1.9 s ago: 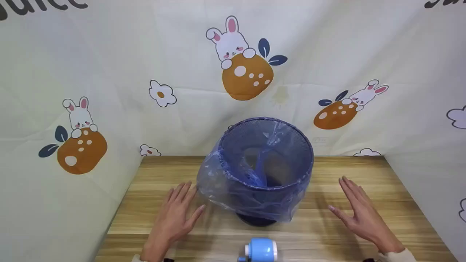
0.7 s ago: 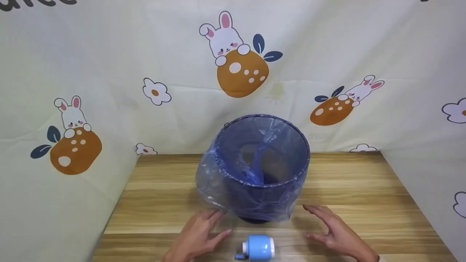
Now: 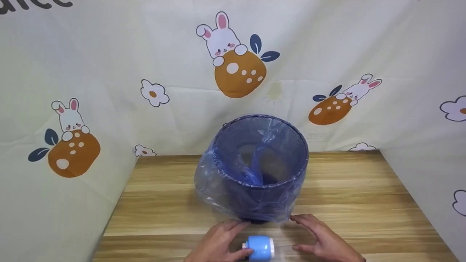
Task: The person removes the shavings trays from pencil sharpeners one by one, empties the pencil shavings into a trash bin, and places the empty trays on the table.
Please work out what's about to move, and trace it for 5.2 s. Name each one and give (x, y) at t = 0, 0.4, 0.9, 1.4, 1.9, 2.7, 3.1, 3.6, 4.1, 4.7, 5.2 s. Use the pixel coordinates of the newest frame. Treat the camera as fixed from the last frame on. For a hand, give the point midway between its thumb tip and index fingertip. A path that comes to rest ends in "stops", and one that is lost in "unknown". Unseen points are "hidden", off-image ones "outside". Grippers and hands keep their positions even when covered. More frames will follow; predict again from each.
left hand: (247, 238) (258, 249) (258, 249) (259, 249) (260, 246) stops
right hand: (289, 234) (287, 239) (285, 244) (284, 243) (283, 243) (279, 244) (276, 245) (273, 245) (270, 245) (269, 248) (271, 250)

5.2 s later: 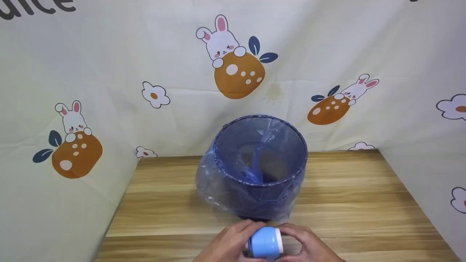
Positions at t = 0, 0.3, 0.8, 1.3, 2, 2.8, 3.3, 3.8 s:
blue pencil sharpener: (265, 242) (264, 242) (265, 243) (263, 243) (260, 243) (259, 242) (257, 241) (253, 240)
clear plastic shavings tray: hidden hidden hidden hidden (279, 247) (280, 246) (281, 242) (283, 236)
left hand: (264, 244) (263, 245) (264, 246) (262, 246) (260, 246) (259, 244) (257, 243) (253, 242)
right hand: (272, 248) (272, 248) (272, 249) (274, 248) (277, 247) (280, 246) (282, 244) (289, 239)

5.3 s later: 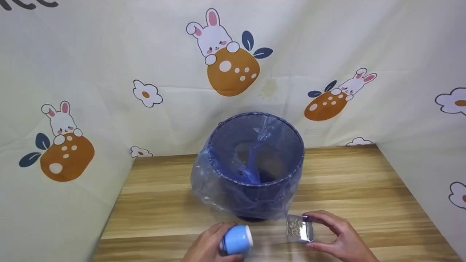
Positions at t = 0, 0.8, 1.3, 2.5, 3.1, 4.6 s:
clear plastic shavings tray: (299, 229) (305, 226) (307, 225) (310, 223) stops
left hand: (237, 243) (234, 243) (234, 243) (233, 245) (232, 246) (232, 234)
right hand: (305, 232) (311, 230) (313, 229) (316, 227) stops

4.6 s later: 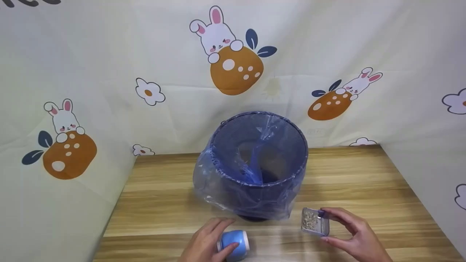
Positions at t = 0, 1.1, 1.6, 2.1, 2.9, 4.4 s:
clear plastic shavings tray: (315, 222) (319, 210) (324, 195) (314, 179) (297, 160) (290, 150)
left hand: (234, 234) (244, 200) (245, 195) stops
right hand: (321, 226) (326, 214) (331, 201) (321, 185) (304, 168) (291, 154)

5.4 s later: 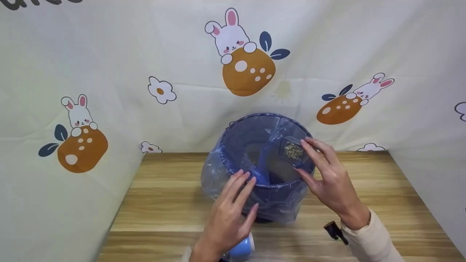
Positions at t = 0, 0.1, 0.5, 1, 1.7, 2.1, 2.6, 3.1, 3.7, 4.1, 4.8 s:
clear plastic shavings tray: (293, 151) (293, 151) (290, 149) (288, 151) (288, 152) (285, 153) (281, 157) (281, 157) (285, 155) (293, 155) (309, 164)
right hand: (297, 158) (296, 159) (294, 160) (294, 160) (293, 161) (292, 163) (292, 166) (292, 168) (295, 165) (299, 165) (316, 172)

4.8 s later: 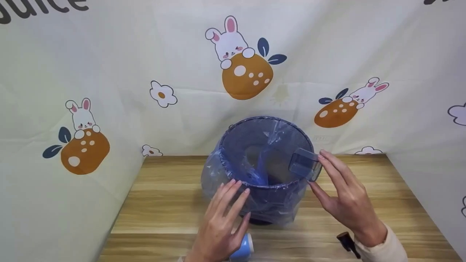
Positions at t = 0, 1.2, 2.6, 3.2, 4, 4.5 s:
clear plastic shavings tray: (305, 164) (326, 185) (316, 215) (306, 224) (302, 235) (301, 237)
left hand: (246, 205) (233, 209) (218, 210) (211, 208) (206, 208) (203, 208)
right hand: (312, 172) (334, 193) (320, 221) (310, 230) (305, 239) (305, 240)

